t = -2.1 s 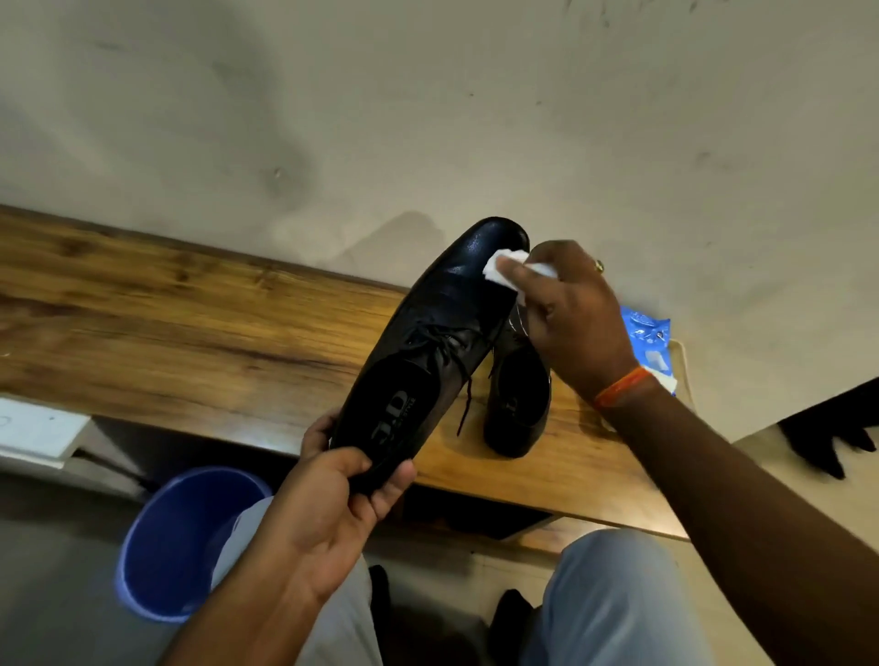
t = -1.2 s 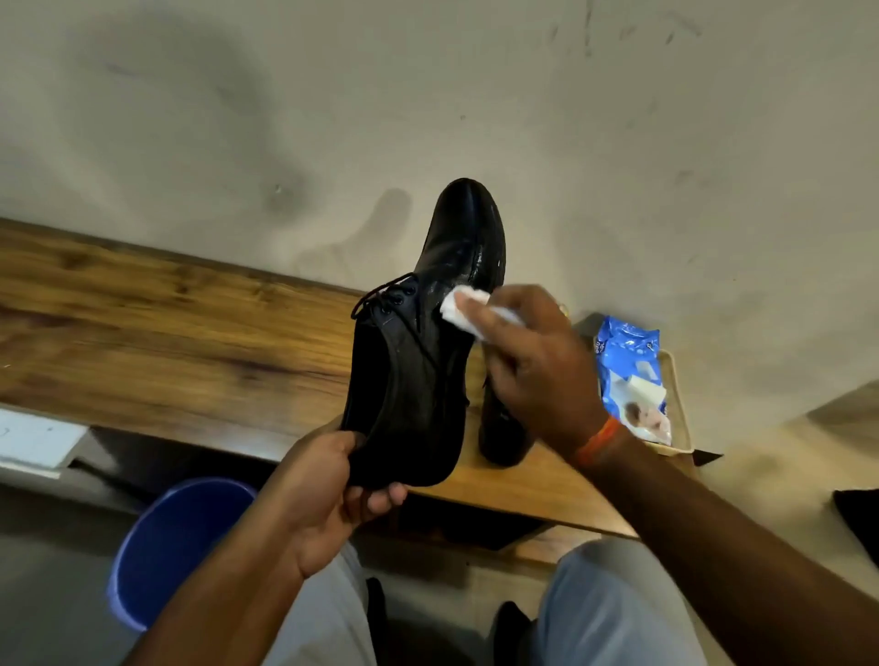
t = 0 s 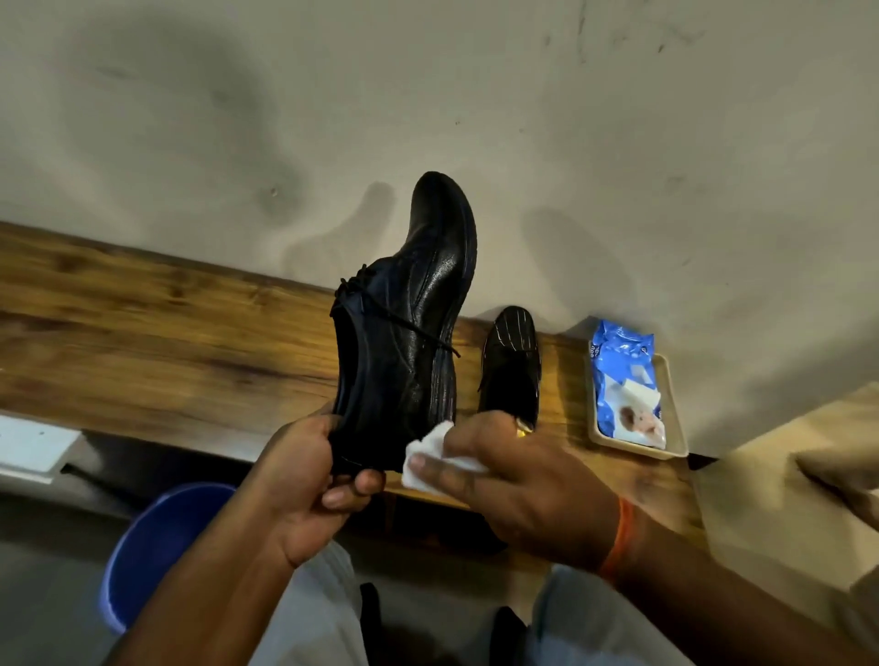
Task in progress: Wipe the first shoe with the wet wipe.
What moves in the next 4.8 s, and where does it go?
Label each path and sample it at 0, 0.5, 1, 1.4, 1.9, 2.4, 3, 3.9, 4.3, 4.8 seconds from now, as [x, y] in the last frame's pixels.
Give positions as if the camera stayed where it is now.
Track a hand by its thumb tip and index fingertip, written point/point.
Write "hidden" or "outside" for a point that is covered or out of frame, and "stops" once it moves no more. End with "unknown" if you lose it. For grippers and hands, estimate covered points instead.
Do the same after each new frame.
black lace-up shoe: [407, 327] [413, 329] [438, 339] [431, 349] [441, 346] [448, 349] [440, 379] [413, 358] [402, 357] [404, 359]
white wet wipe: [431, 457] [448, 476] [550, 251] [520, 264] [533, 248] [561, 213] [486, 286] [475, 341] [444, 361] [448, 361]
left hand: [357, 434]/[390, 418] [374, 442]/[396, 424] [354, 453]/[403, 412] [339, 456]/[372, 377] [353, 449]/[369, 365] [360, 460]/[379, 377] [368, 458]/[385, 377] [378, 415]/[376, 383] [374, 404]/[367, 380] [383, 373]/[340, 365]
right hand: [445, 465]/[416, 431] [457, 491]/[437, 465] [571, 259]/[564, 207] [542, 273]/[524, 239] [543, 262]/[537, 223] [580, 237]/[572, 185] [513, 296]/[477, 281] [483, 346]/[470, 324] [452, 369]/[443, 345] [458, 367]/[448, 343]

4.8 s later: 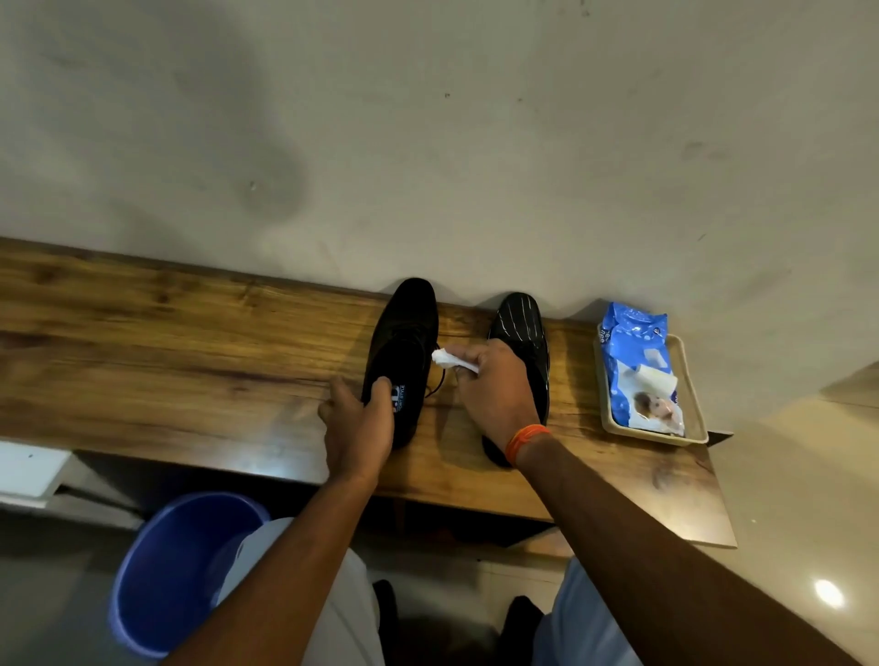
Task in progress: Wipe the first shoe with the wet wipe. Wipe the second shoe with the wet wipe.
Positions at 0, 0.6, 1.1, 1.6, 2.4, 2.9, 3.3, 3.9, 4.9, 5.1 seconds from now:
black lace-up shoe: [402, 361] [425, 359] stops
black lace-up shoe: [526, 357] [526, 357] [525, 378] [522, 378] [506, 401] [533, 415] [551, 401] [548, 410] [535, 445] [532, 450]
white wet wipe: [450, 360] [559, 358] [572, 372] [562, 373] [584, 377] [629, 359] [652, 310] [687, 225] [611, 282] [547, 320]
left hand: [382, 376]/[336, 368] [502, 363]/[451, 331] [512, 394]/[491, 391] [500, 402]/[494, 403] [463, 427]/[466, 431] [471, 437]/[488, 455] [480, 416]/[505, 423] [441, 425]/[473, 457] [436, 451]/[470, 482] [431, 458]/[469, 481]
right hand: [461, 365]/[449, 340] [563, 366]/[551, 337] [579, 379]/[568, 353] [562, 377]/[558, 354] [572, 373]/[574, 344] [613, 360]/[616, 327] [648, 314]/[648, 275] [704, 246]/[700, 188] [650, 317]/[592, 281] [601, 360]/[540, 314]

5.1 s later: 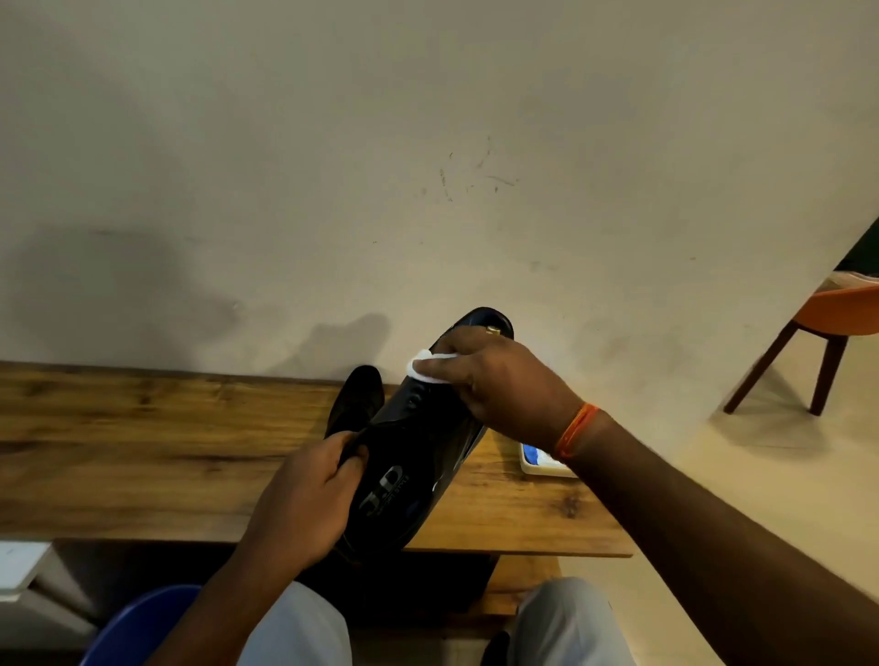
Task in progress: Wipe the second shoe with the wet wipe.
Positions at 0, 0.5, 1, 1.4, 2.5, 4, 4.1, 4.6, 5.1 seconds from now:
black lace-up shoe: [416, 434] [416, 437] [416, 434] [421, 431] [411, 443] [410, 441] [411, 457] [406, 454] [411, 415]
white wet wipe: [424, 365] [435, 376] [437, 377] [493, 327] [469, 353] [434, 390] [400, 430] [417, 427] [400, 467]
left hand: [360, 449]/[384, 460] [357, 449]/[383, 460] [359, 445]/[384, 441] [359, 452]/[386, 445] [355, 466]/[380, 425] [361, 458]/[386, 425] stops
right hand: [457, 386]/[420, 362] [464, 394]/[424, 371] [466, 398]/[429, 377] [510, 352]/[487, 328] [486, 370]/[464, 344] [463, 402]/[425, 380] [433, 435]/[391, 421] [454, 436]/[410, 415] [432, 476]/[391, 453]

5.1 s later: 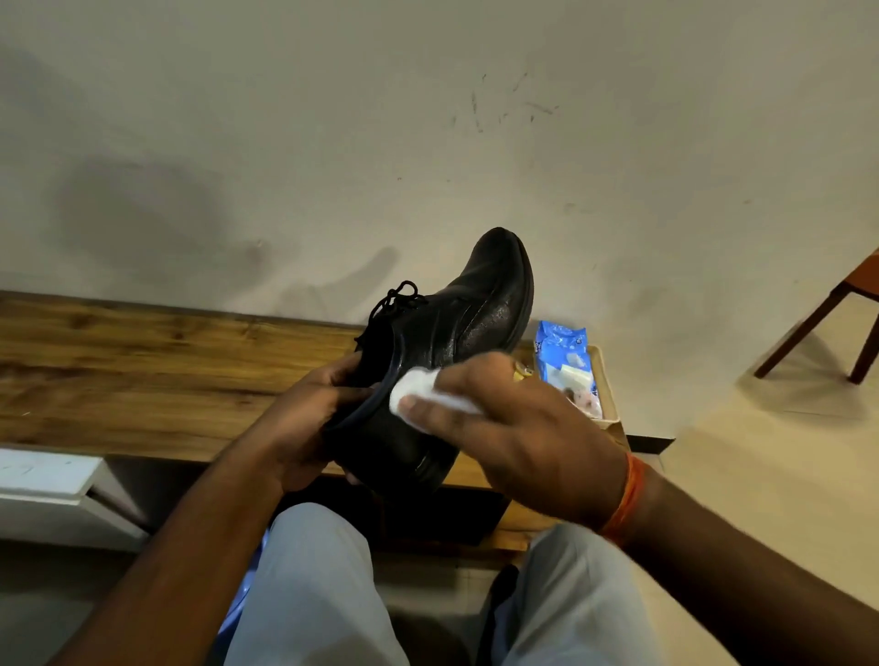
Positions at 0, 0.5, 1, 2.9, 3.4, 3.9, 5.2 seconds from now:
black lace-up shoe: [433, 350] [422, 356] [416, 351] hidden [392, 399] [389, 407] [414, 408]
white wet wipe: [420, 394] [415, 409] [416, 432] [523, 305] [514, 306] [506, 307] [536, 289]
left hand: [381, 391]/[408, 356] [373, 388]/[405, 361] [362, 382]/[397, 359] unknown
right hand: [452, 404]/[412, 380] [449, 415]/[409, 394] [446, 439]/[405, 417] [555, 327]/[526, 287] unknown

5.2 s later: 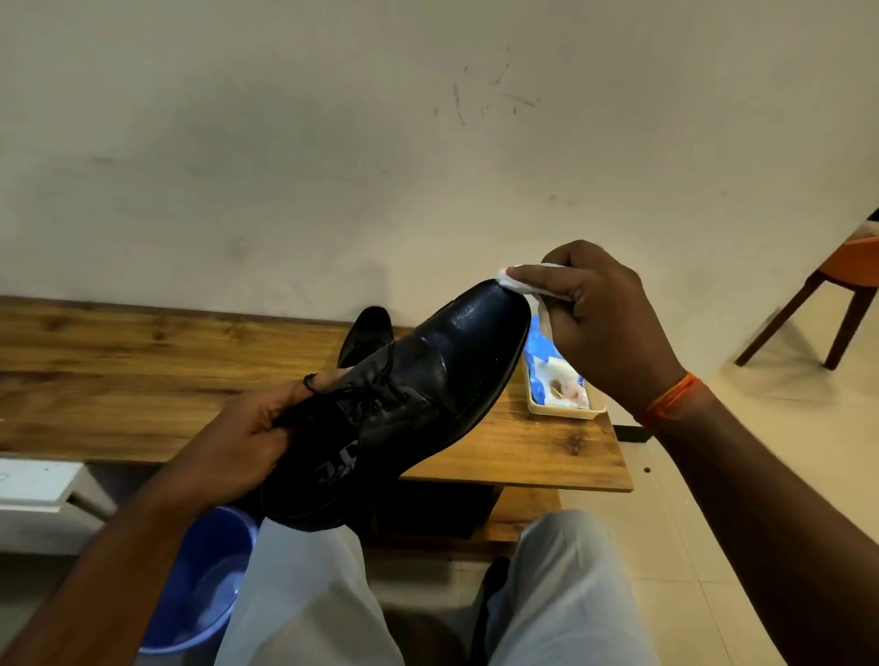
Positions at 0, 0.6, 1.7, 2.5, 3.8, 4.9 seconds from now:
black lace-up shoe: [401, 401] [409, 398] [416, 382] [410, 385] [402, 396] [405, 393]
white wet wipe: [521, 280] [509, 296] [524, 291] [522, 323] [490, 325] [477, 349]
left hand: [318, 426]/[364, 380] [322, 407]/[361, 347] [328, 396]/[363, 354] [328, 384]/[332, 384] [344, 388]/[353, 390] [333, 380]/[345, 377]
right hand: [553, 289]/[514, 260] [526, 324]/[499, 294] [541, 304]/[518, 274] [529, 344]/[516, 303] [494, 347]/[481, 314] [489, 370]/[463, 336]

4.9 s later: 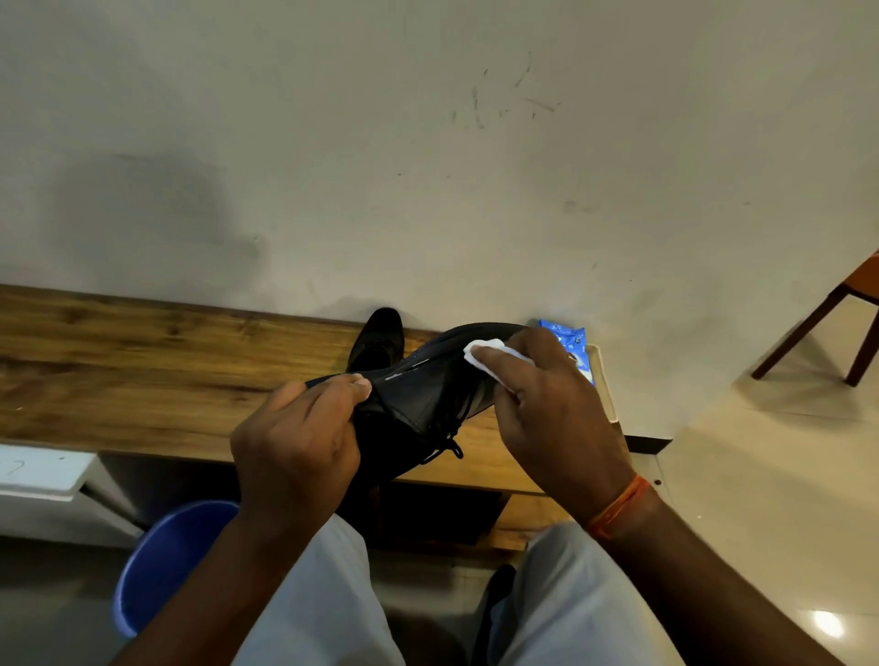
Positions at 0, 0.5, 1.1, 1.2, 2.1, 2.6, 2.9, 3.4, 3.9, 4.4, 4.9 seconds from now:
black lace-up shoe: [416, 398] [416, 420] [406, 411] [408, 411] [391, 373] [388, 394] [376, 394] stops
white wet wipe: [490, 356] [471, 378] [462, 369] [443, 374] [448, 359] [421, 380] [403, 389] [419, 389] [411, 355] [401, 355] [425, 341]
left hand: [345, 382]/[357, 380] [343, 349]/[345, 360] [332, 355]/[341, 387] [339, 354]/[348, 386] [418, 421]/[420, 410] [373, 365]/[405, 366] [358, 378]/[388, 371] [358, 393]/[377, 366] [364, 396]/[379, 360] [378, 406]/[390, 369] [379, 405]/[389, 366]
right hand: [502, 378]/[477, 342] [498, 389]/[465, 353] [477, 382]/[447, 361] [459, 391]/[429, 367] [437, 374]/[440, 356] [412, 403]/[417, 371] [403, 419]/[401, 373] [428, 408]/[411, 361] [429, 382]/[404, 344] [413, 382]/[394, 348] [436, 370]/[411, 342]

